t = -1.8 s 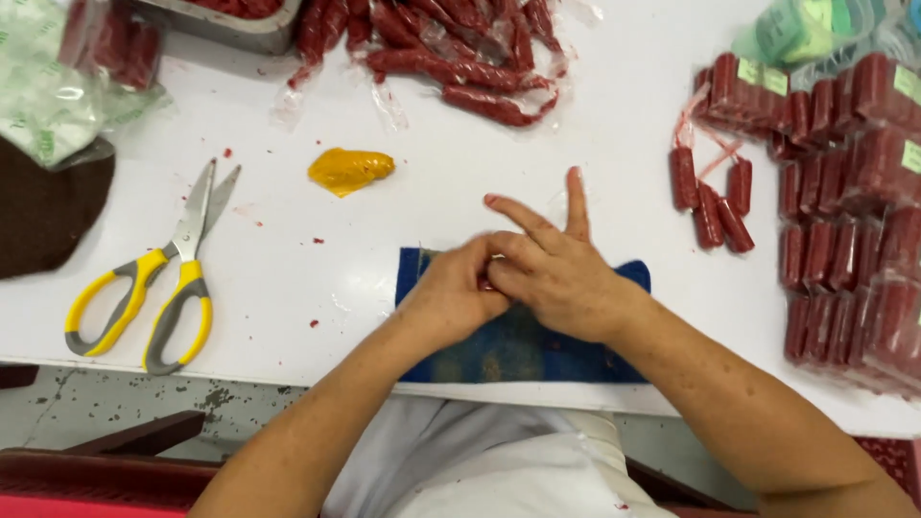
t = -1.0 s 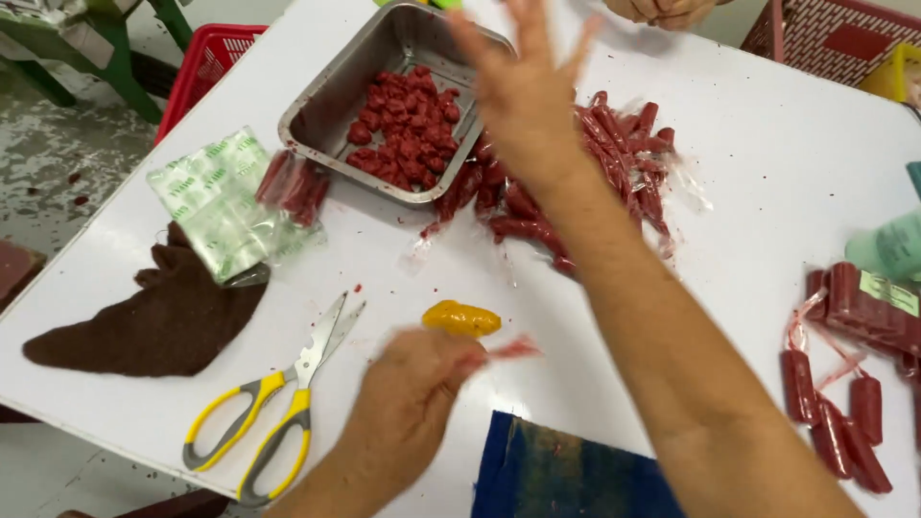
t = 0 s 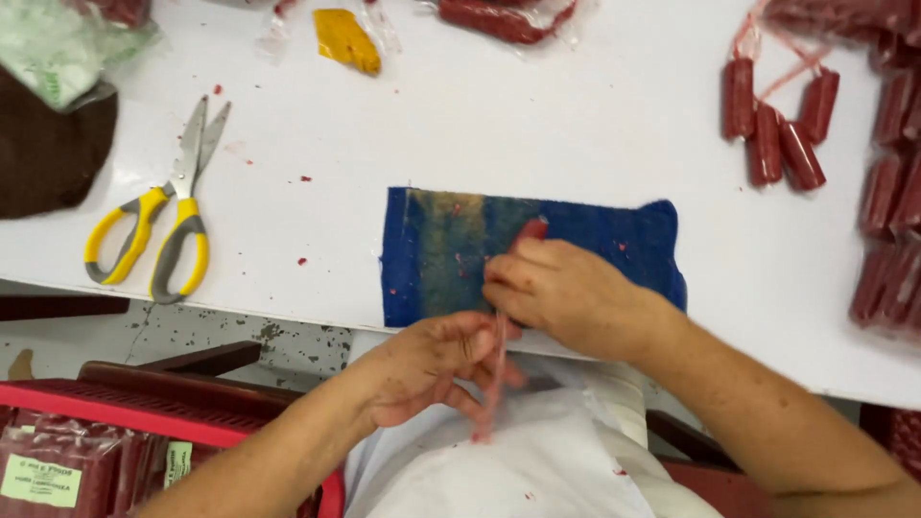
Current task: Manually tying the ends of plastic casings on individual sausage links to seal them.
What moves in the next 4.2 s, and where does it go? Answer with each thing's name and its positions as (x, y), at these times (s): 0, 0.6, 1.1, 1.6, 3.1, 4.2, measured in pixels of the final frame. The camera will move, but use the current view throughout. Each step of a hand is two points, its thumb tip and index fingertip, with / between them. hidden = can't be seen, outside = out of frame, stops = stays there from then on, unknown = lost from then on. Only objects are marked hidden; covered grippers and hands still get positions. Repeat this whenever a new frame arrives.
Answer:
red sausage link in plastic casing: (527, 240) (509, 363) (538, 318) (565, 277) (665, 71) (665, 71)
red sausage link in plastic casing: (489, 19) (489, 19) (489, 19) (489, 19) (492, 169) hidden
left hand: (489, 326)/(510, 335) (524, 339)/(538, 339) (543, 245)/(537, 266) (570, 309)/(539, 255) (499, 172)/(497, 195) (293, 185)/(307, 190)
right hand: (500, 302)/(491, 298) (568, 332)/(567, 336) (560, 255)/(556, 267) (552, 262)/(552, 247) (508, 173)/(519, 163) outside

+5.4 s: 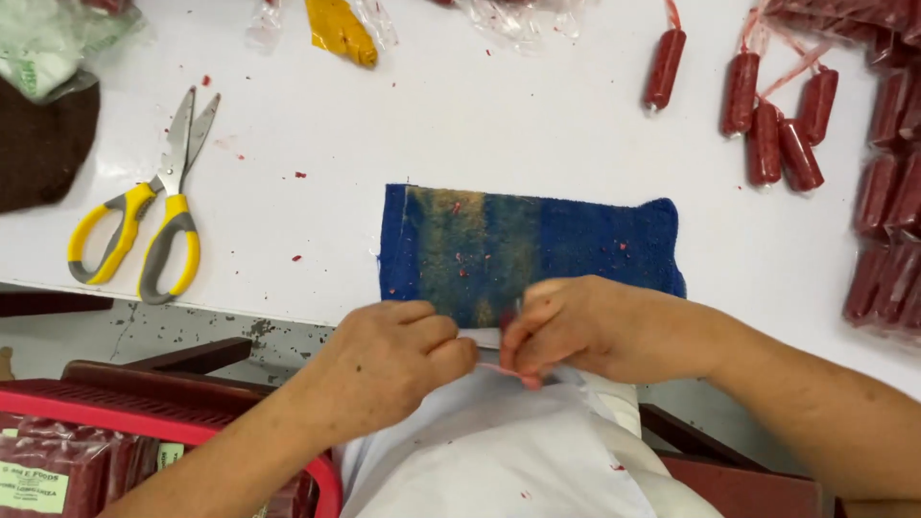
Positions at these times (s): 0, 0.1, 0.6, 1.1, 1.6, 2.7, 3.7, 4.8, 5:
red sausage link in plastic casing: (508, 319) (504, 393) (521, 268) (543, 248) (607, 192) (706, 80) stops
red sausage link in plastic casing: outside outside outside outside outside (433, 208) hidden (508, 323) (503, 309)
left hand: (443, 346)/(462, 359) (484, 338)/(504, 334) (529, 255)/(524, 249) (534, 244)/(494, 193) (515, 40)/(540, 28) (464, 225)/(445, 234) (223, 107)/(248, 137) (441, 343)/(476, 349) (532, 295)/(540, 307)
right hand: (525, 361)/(522, 376) (541, 359)/(547, 370) (540, 259)/(526, 280) (516, 246)/(536, 222) (607, 142)/(598, 135) (497, 175)/(490, 200) outside (546, 346)/(541, 368) (551, 258)/(542, 261)

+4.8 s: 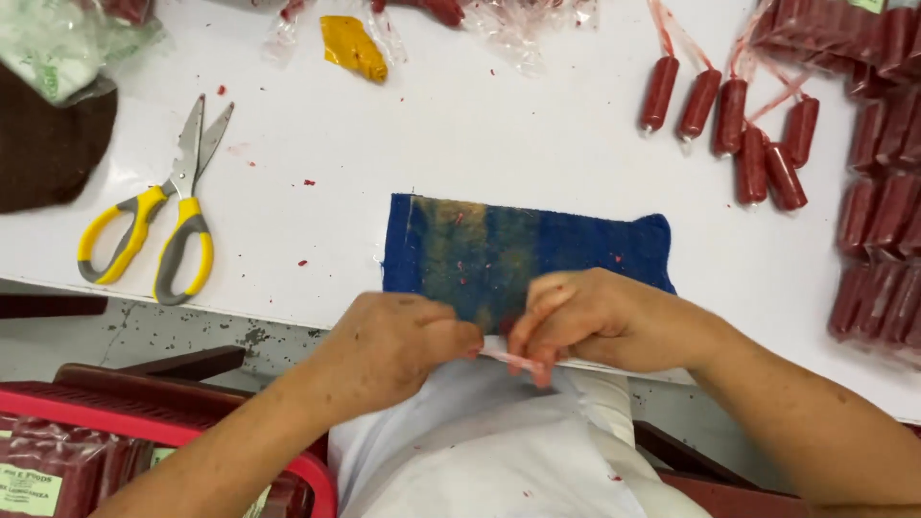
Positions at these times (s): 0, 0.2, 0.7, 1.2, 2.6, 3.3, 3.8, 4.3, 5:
red sausage link in plastic casing: (509, 325) (506, 313) (541, 236) hidden (712, 123) stops
red sausage link in plastic casing: outside outside outside outside (445, 7) (476, 212) (426, 232) (472, 231) (243, 243)
left hand: (444, 344)/(478, 350) (533, 299)/(540, 311) (531, 230)/(534, 219) (548, 283)/(519, 255) (444, 23)/(440, 8) (487, 240)/(483, 214) (458, 241)/(428, 260) (491, 240)/(491, 229) (286, 151)/(326, 154)
right hand: (548, 344)/(542, 367) (551, 263)/(543, 266) (555, 230)/(548, 245) (539, 258)/(523, 250) (536, 264)/(510, 237) (562, 165)/(587, 74) (489, 218)/(472, 233) (509, 186)/(497, 201) outside

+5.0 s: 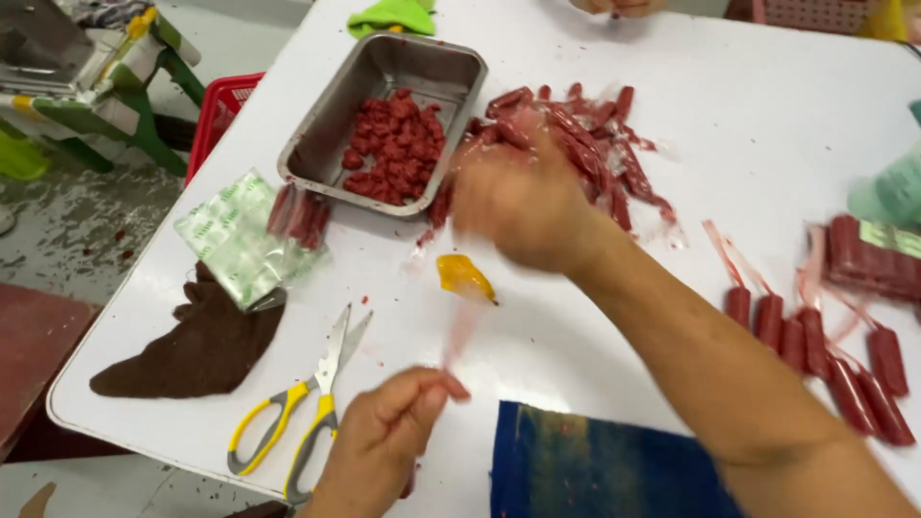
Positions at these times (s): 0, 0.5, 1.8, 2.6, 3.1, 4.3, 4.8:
red sausage link in plastic casing: (409, 479) hidden outside (636, 516) (623, 476) (782, 325) (782, 325)
red sausage link in plastic casing: hidden hidden hidden hidden hidden (619, 332) (653, 371)
left hand: (444, 391)/(471, 389) (431, 280)/(446, 276) outside outside/(656, 510) (635, 483)/(604, 430) (519, 297)/(511, 275) (645, 356)/(655, 362)
right hand: (471, 194)/(506, 173) (435, 293)/(425, 306) outside (658, 513)/outside (620, 477)/(635, 437) (541, 447)/(515, 418) (724, 381)/(692, 344)

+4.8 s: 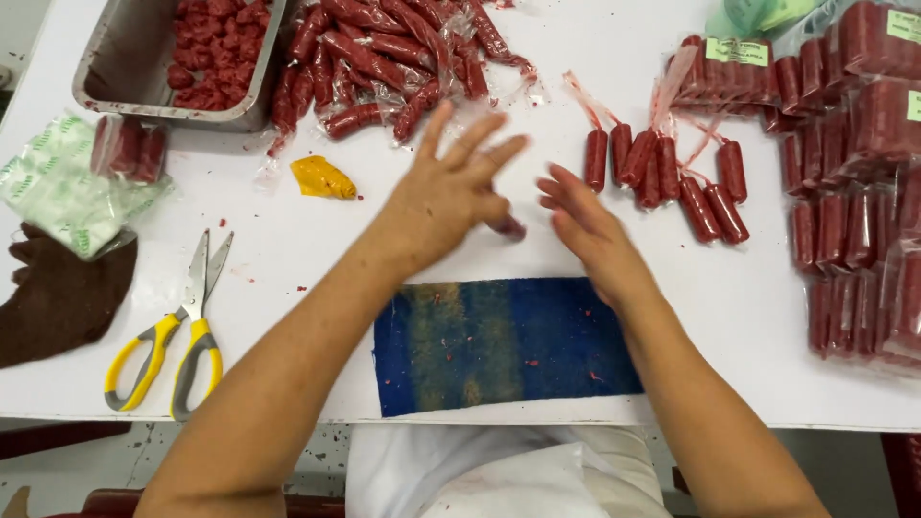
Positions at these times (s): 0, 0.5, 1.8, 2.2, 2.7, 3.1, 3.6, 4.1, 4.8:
red sausage link in plastic casing: (504, 224) (493, 280) (260, 399) (238, 230) (474, 299) (492, 488) (455, 309) (473, 313) (495, 318)
left hand: (495, 212)/(502, 215) (504, 301)/(497, 285) (301, 293)/(330, 301) (221, 196)/(249, 197) (325, 379)/(373, 359) (447, 418)/(477, 424) (475, 331)/(484, 351) (514, 366)/(480, 345) (490, 324)/(468, 304)
right hand: (557, 214)/(536, 190) (582, 152)/(570, 122) outside (214, 192)/(205, 182) (437, 358)/(439, 360) (507, 452)/(512, 463) (477, 328)/(481, 330) (498, 341)/(482, 332) (480, 326)/(509, 287)

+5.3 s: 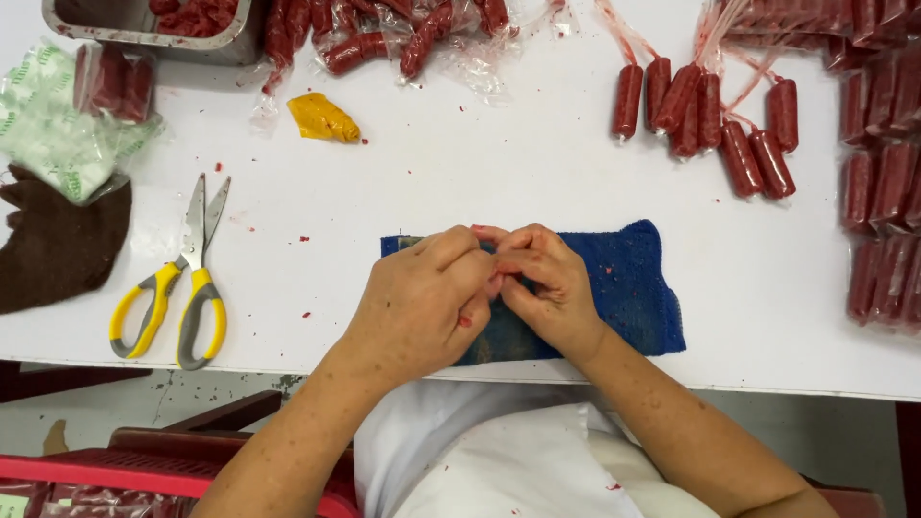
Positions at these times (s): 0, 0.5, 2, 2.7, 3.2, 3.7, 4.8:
red sausage link in plastic casing: (508, 280) (501, 288) (650, 137) (650, 137) (650, 137) (650, 137) hidden
red sausage link in plastic casing: hidden hidden (492, 171) (386, 306) (355, 301) (316, 302) (404, 235)
left hand: (486, 285)/(485, 285) (512, 261)/(523, 250) (534, 157)/(527, 149) (415, 270)/(424, 305) (395, 301)/(411, 277) (344, 328)/(387, 252) (356, 192)/(364, 173)
right hand: (485, 280)/(484, 267) (500, 263)/(483, 260) (539, 84)/(517, 46) (477, 253)/(424, 245) (416, 247)/(419, 266) (358, 226)/(365, 238) (384, 205)/(366, 210)

